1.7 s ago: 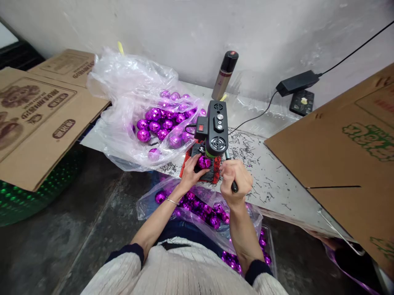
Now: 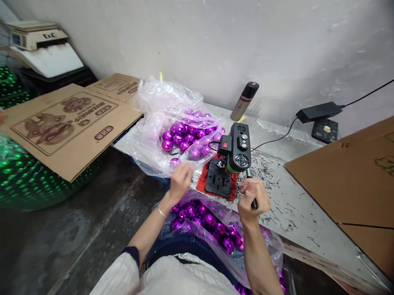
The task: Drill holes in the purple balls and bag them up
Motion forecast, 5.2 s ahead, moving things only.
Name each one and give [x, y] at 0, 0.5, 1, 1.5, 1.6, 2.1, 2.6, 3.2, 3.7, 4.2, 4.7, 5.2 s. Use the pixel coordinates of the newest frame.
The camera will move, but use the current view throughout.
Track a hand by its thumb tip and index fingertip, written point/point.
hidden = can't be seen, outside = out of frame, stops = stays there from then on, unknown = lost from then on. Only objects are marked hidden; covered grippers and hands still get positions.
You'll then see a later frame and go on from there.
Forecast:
purple ball: [184, 147] [185, 143] [207, 179] [216, 176] [217, 177] [221, 176] [221, 177] [217, 197] hidden hidden hidden hidden
purple ball: [195, 152] [195, 152] [195, 152] [195, 152] [195, 152] [195, 152] [195, 152] [195, 152] [195, 153] [187, 149] [206, 175] [214, 173]
black drill press lever: [254, 203] [252, 204] [255, 202] [255, 202] [256, 203] [256, 203] [244, 206] [258, 203] [253, 204] [255, 203] [264, 197] [262, 197]
left hand: [194, 172]/[195, 165] [191, 146]/[183, 138] [212, 187]/[204, 167] [221, 184]/[215, 169] [220, 184]/[217, 170] [225, 185]/[221, 168] [225, 186]/[221, 169] [223, 212]/[219, 186] [192, 155]/[199, 148] [192, 156]/[185, 140] [203, 175]/[206, 171] [216, 176]/[211, 167]
right hand: [251, 185]/[241, 194] [250, 186]/[240, 194] [249, 185]/[241, 193] [248, 185]/[241, 192] [248, 185]/[241, 192] [249, 185]/[241, 193] [242, 194]/[234, 195] [253, 183]/[244, 193] [248, 186]/[240, 195] [250, 185]/[241, 195] [256, 178]/[247, 190] [255, 178]/[247, 189]

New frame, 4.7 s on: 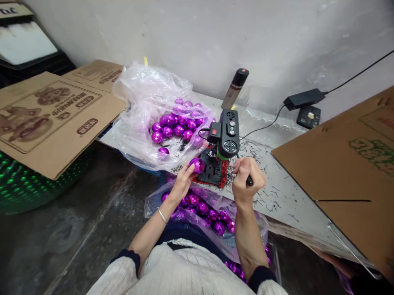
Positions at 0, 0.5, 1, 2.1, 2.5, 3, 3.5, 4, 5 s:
purple ball: [197, 166] [205, 163] [212, 166] [213, 165] [212, 165] [207, 209] hidden hidden hidden
purple ball: [163, 152] [163, 152] [163, 152] [163, 152] [163, 152] [163, 152] [165, 152] [174, 143] [212, 166]
black drill press lever: [249, 180] [248, 181] [247, 183] [231, 190] [231, 190] [239, 186] [238, 187] [241, 187] [244, 185]
left hand: [194, 165]/[197, 162] [207, 165]/[202, 158] [215, 172]/[209, 161] [215, 172]/[210, 160] [215, 171]/[210, 159] [209, 221]/[211, 203] [168, 147]/[161, 147] [168, 139]/[175, 140] [216, 172]/[212, 158]
right hand: [242, 164]/[234, 176] [241, 164]/[234, 175] [240, 166]/[232, 176] [230, 181]/[223, 182] [230, 178]/[222, 182] [237, 171]/[228, 179] [236, 172]/[227, 180] [238, 169]/[229, 179] [237, 169]/[230, 177]

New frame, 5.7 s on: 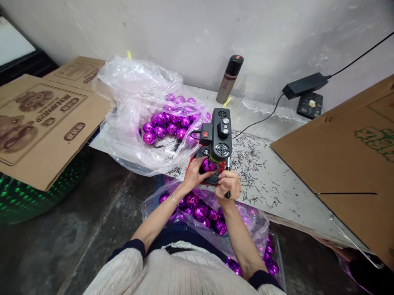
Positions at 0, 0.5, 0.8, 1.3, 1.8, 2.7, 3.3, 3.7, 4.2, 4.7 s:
purple ball: [209, 165] [209, 164] [202, 177] [188, 197] hidden hidden hidden hidden hidden hidden
purple ball: [149, 138] [149, 138] [149, 138] [149, 138] [149, 138] [157, 138] [198, 164] [209, 165] stops
black drill press lever: [227, 193] [226, 192] [241, 187] [235, 191] [235, 192] [234, 192] [236, 191] [237, 192] [229, 193] [234, 194]
left hand: [213, 172]/[208, 157] [213, 170]/[208, 156] [208, 188]/[201, 169] [193, 198]/[190, 182] [175, 184]/[180, 176] [157, 140]/[153, 130] [201, 166]/[196, 156] [212, 172]/[206, 157] stops
right hand: [225, 183]/[218, 183] [226, 180]/[219, 185] [235, 170]/[228, 181] [231, 173]/[223, 183] [231, 175]/[223, 184] [229, 175]/[222, 184] [231, 174]/[223, 183] [231, 174]/[224, 183] [226, 181]/[219, 184] [230, 179]/[222, 185]

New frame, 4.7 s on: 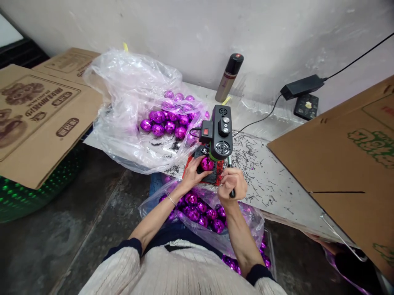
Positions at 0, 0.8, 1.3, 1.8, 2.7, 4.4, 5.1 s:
purple ball: [207, 164] [212, 218] hidden hidden hidden hidden hidden
purple ball: hidden hidden hidden hidden hidden [150, 123] [170, 148]
black drill press lever: [232, 193] [240, 187] stops
clear plastic bag of purple balls: [203, 211] [203, 211] [199, 211] [202, 208] [205, 218] [203, 214] [211, 220]
left hand: [210, 171]/[206, 157] [212, 227]/[216, 209] unknown
right hand: [229, 177]/[220, 183] [242, 202]/[239, 197] [209, 219]/[210, 206] unknown

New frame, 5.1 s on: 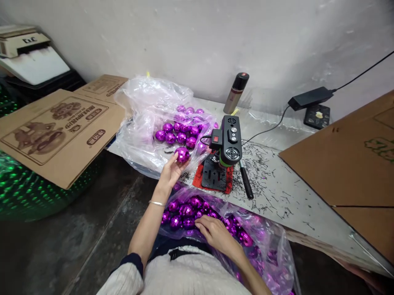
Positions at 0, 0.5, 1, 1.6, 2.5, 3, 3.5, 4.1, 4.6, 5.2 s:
purple ball: [182, 155] [209, 168] [216, 171] [217, 172] [217, 172] hidden hidden hidden hidden hidden
purple ball: [191, 143] [191, 143] [191, 143] [191, 143] [191, 143] [191, 143] [188, 138] [194, 165] [198, 172] [213, 171]
black drill press lever: [249, 192] [249, 192] [249, 192] [238, 197] [249, 193] [243, 195] [242, 196] [244, 196] [245, 195] [253, 190]
left hand: [179, 152]/[181, 152] [214, 174]/[207, 163] [220, 179]/[215, 163] [221, 179]/[215, 164] [221, 179]/[215, 163] [194, 157]/[194, 151] [192, 135]/[189, 133] [192, 165]/[193, 158] [200, 173]/[199, 168] [218, 178]/[213, 163]
right hand: [196, 223]/[192, 226] [202, 226]/[198, 228] [239, 199]/[255, 185] [234, 187]/[229, 190] [242, 177]/[235, 186] [238, 180]/[231, 189] [236, 181]/[230, 190] [237, 180]/[231, 188] [237, 179]/[232, 188] [243, 173]/[236, 182]

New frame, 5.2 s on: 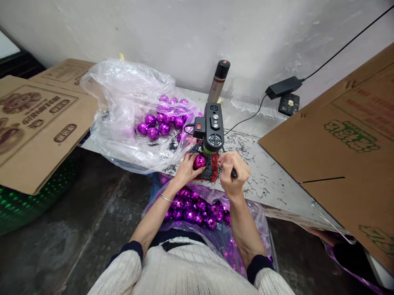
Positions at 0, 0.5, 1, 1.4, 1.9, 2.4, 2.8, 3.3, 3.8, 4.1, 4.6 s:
purple ball: [153, 133] [153, 133] [153, 133] [153, 133] [153, 133] [153, 133] [153, 133] [152, 133] [156, 137] [173, 150] [192, 157]
black drill press lever: [234, 174] [234, 175] [222, 183] [223, 183] [222, 184] [221, 184] [234, 177] [227, 180] [227, 181] [227, 180] [235, 173]
left hand: [204, 168]/[199, 154] [205, 169]/[203, 155] [206, 169]/[202, 154] [206, 170]/[203, 155] [206, 171]/[203, 155] [206, 170]/[203, 155] [206, 173]/[201, 156] [159, 134]/[151, 130] [160, 136]/[153, 129] [170, 149]/[170, 142] [193, 160]/[190, 150]
right hand: [226, 159]/[219, 168] [226, 159]/[220, 169] [219, 171]/[213, 176] [219, 172]/[214, 177] [219, 174]/[214, 177] [219, 175]/[213, 178] [226, 163]/[219, 172] [222, 166]/[216, 176] [222, 167]/[215, 176] [222, 167]/[216, 176] [226, 159]/[221, 170]

